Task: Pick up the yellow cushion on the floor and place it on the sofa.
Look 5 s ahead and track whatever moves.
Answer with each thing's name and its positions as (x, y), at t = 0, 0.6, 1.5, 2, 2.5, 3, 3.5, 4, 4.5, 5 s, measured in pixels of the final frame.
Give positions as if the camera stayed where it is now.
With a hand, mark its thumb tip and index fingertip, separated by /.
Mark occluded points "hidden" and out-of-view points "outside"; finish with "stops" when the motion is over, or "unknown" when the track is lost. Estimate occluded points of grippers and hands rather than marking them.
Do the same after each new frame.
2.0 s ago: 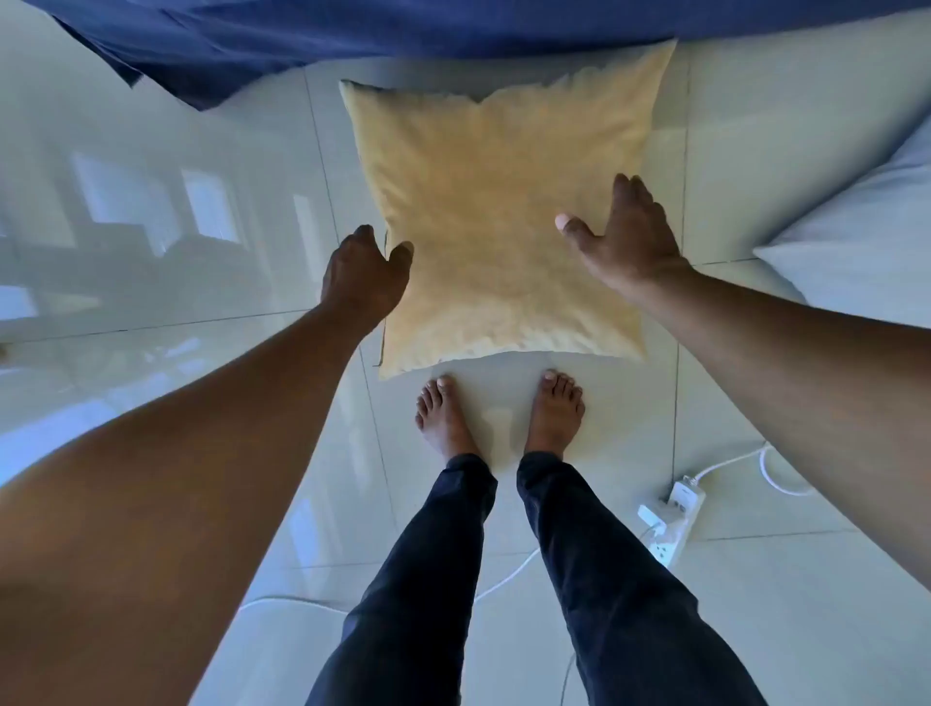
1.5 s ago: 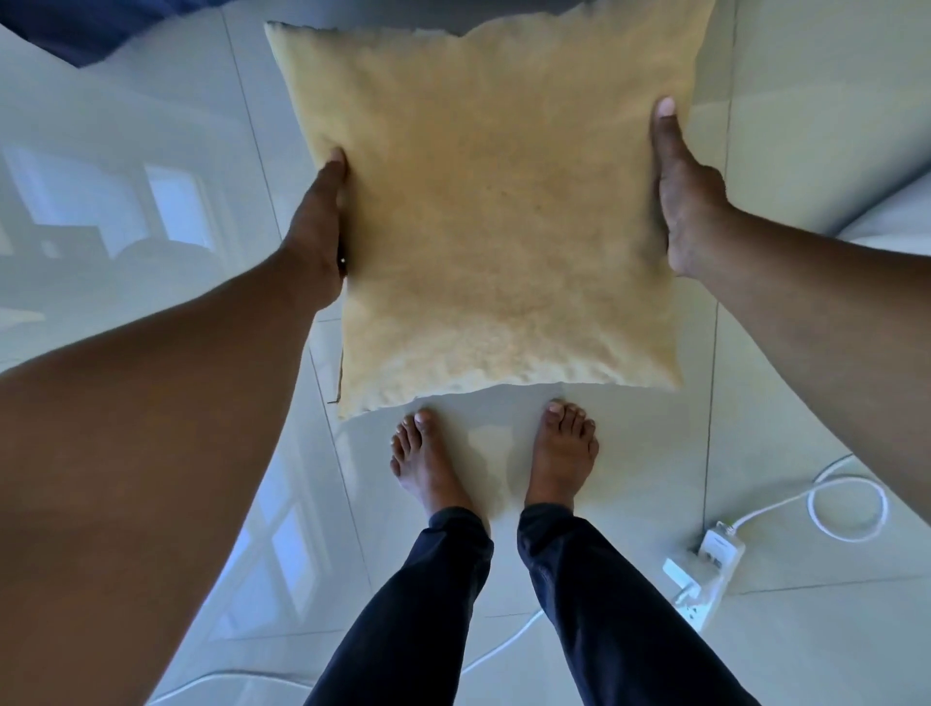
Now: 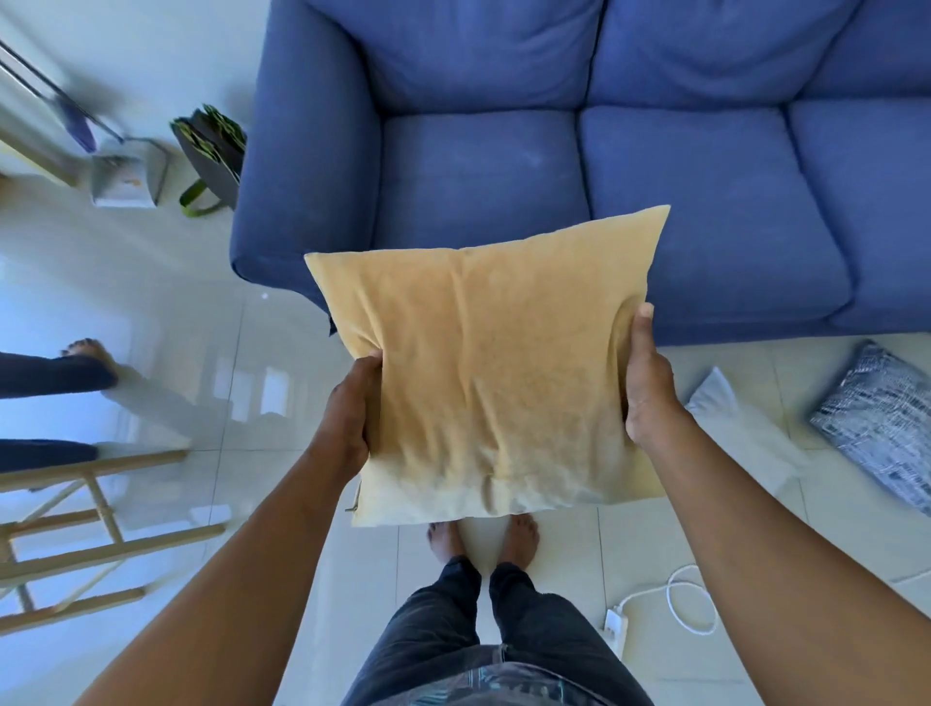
yellow cushion: (498, 371) (499, 219) (483, 142) (487, 120) (485, 127) (483, 127) (479, 135) (467, 131) stops
left hand: (386, 354)/(404, 364) (370, 222)/(379, 201) (392, 48)/(391, 36) (410, 36)/(396, 21) (402, 38)/(401, 30) outside outside outside outside (693, 105)/(697, 59)
right hand: (643, 300)/(601, 340) (670, 90)/(625, 146) (594, 5)/(575, 9) outside outside outside outside outside outside (756, 128)/(822, 133)

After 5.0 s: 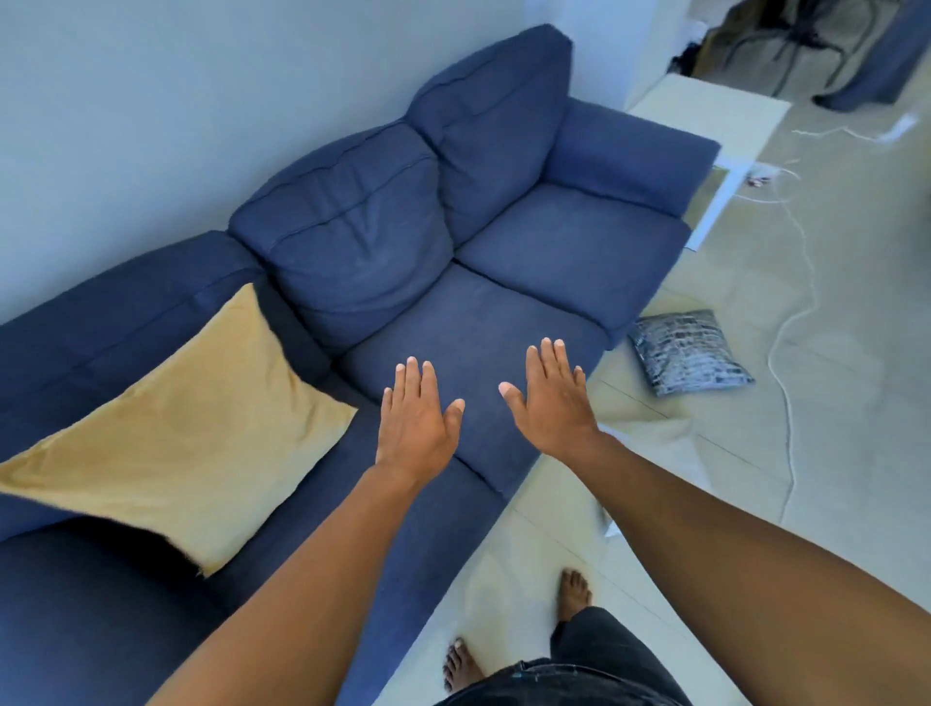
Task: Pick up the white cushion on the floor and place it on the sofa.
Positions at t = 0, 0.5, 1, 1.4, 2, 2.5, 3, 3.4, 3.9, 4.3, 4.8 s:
white cushion: (655, 463) (655, 463) (655, 463) (655, 463) (655, 463) (645, 464) (690, 415) (724, 366) (722, 306) (607, 255) (481, 247)
left hand: (456, 398)/(421, 362) (661, 388)/(635, 351) (693, 380)/(669, 353) (683, 390)/(663, 374) (632, 445)/(612, 440) (629, 441)/(609, 449) (656, 405)/(644, 409) (687, 349)/(664, 354) (663, 295)/(645, 302) (555, 263)/(541, 273) (437, 263)/(425, 277)
right hand: (509, 381)/(539, 346) (723, 389)/(753, 368) (745, 388)/(774, 379) (729, 394)/(753, 388) (670, 447)/(686, 440) (676, 455)/(691, 471) (718, 400)/(723, 411) (763, 347)/(763, 365) (756, 281)/(763, 288) (630, 225)/(641, 225) (493, 214)/(502, 219)

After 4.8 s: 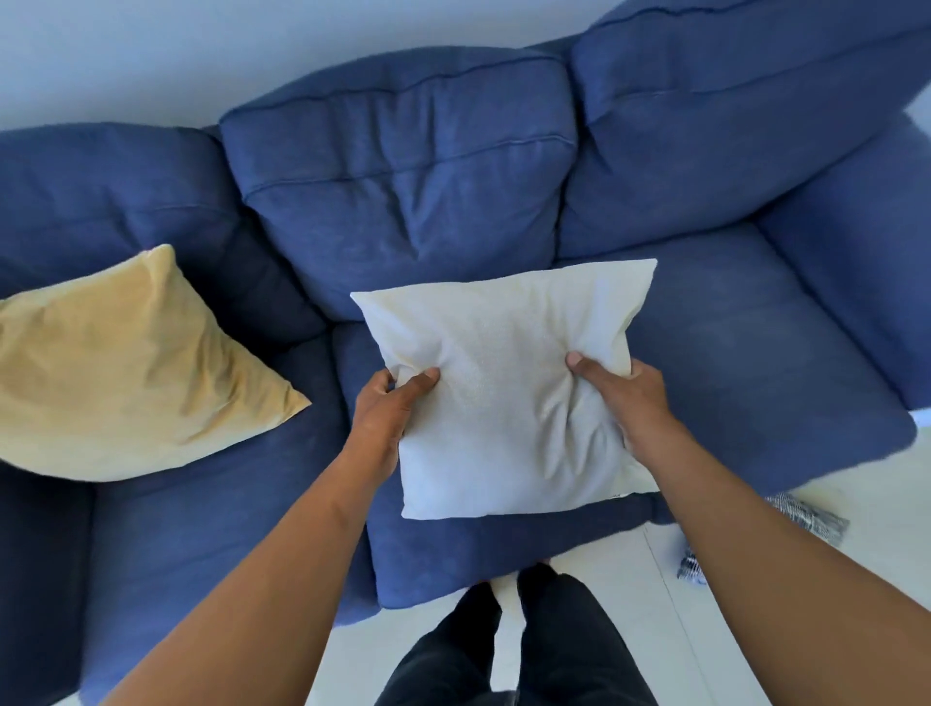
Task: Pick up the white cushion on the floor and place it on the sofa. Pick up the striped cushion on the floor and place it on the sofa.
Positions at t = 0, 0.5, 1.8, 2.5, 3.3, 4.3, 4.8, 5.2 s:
white cushion: (509, 393) (464, 331) (435, 282) (432, 285) (433, 301) stops
left hand: (435, 371)/(421, 366) (399, 316)/(379, 321) (328, 244)/(329, 242) (308, 244)/(314, 250) (483, 320)/(445, 289) outside outside outside
right hand: (569, 352)/(584, 359) (507, 281)/(517, 280) (526, 196)/(530, 197) (523, 196)/(526, 198) (579, 308)/(605, 271) outside outside outside

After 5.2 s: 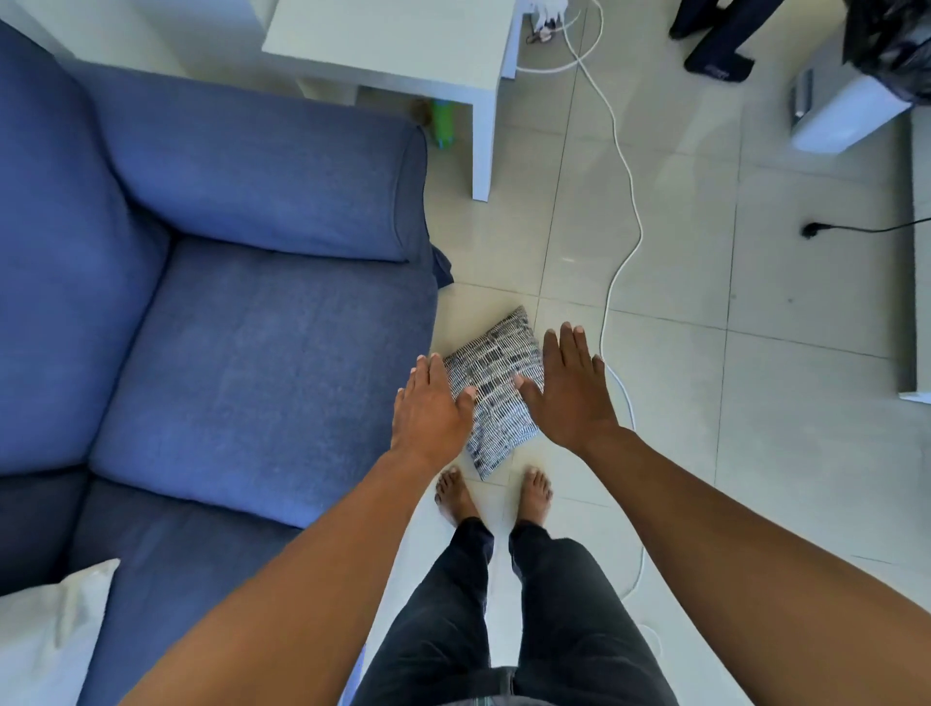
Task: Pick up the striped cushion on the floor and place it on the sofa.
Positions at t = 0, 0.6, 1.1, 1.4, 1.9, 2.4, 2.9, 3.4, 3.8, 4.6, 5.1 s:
black and white striped cushion: (500, 390) (500, 390) (497, 381) (508, 382) (530, 345) (458, 308) (214, 287) (99, 328) (8, 306) outside outside
left hand: (467, 387)/(429, 354) (468, 389)/(446, 383) (466, 376)/(446, 398) (478, 373)/(467, 386) (477, 330)/(457, 340) (371, 318)/(361, 322) (114, 325)/(119, 349) outside/(36, 426) (9, 386)/outside outside outside
right hand: (521, 373)/(554, 330) (512, 364)/(530, 343) (513, 346)/(534, 355) (526, 345)/(546, 359) (563, 291)/(572, 306) (485, 229)/(501, 247) (191, 189)/(237, 198) (23, 241)/(107, 224) (44, 243)/(34, 221) outside outside

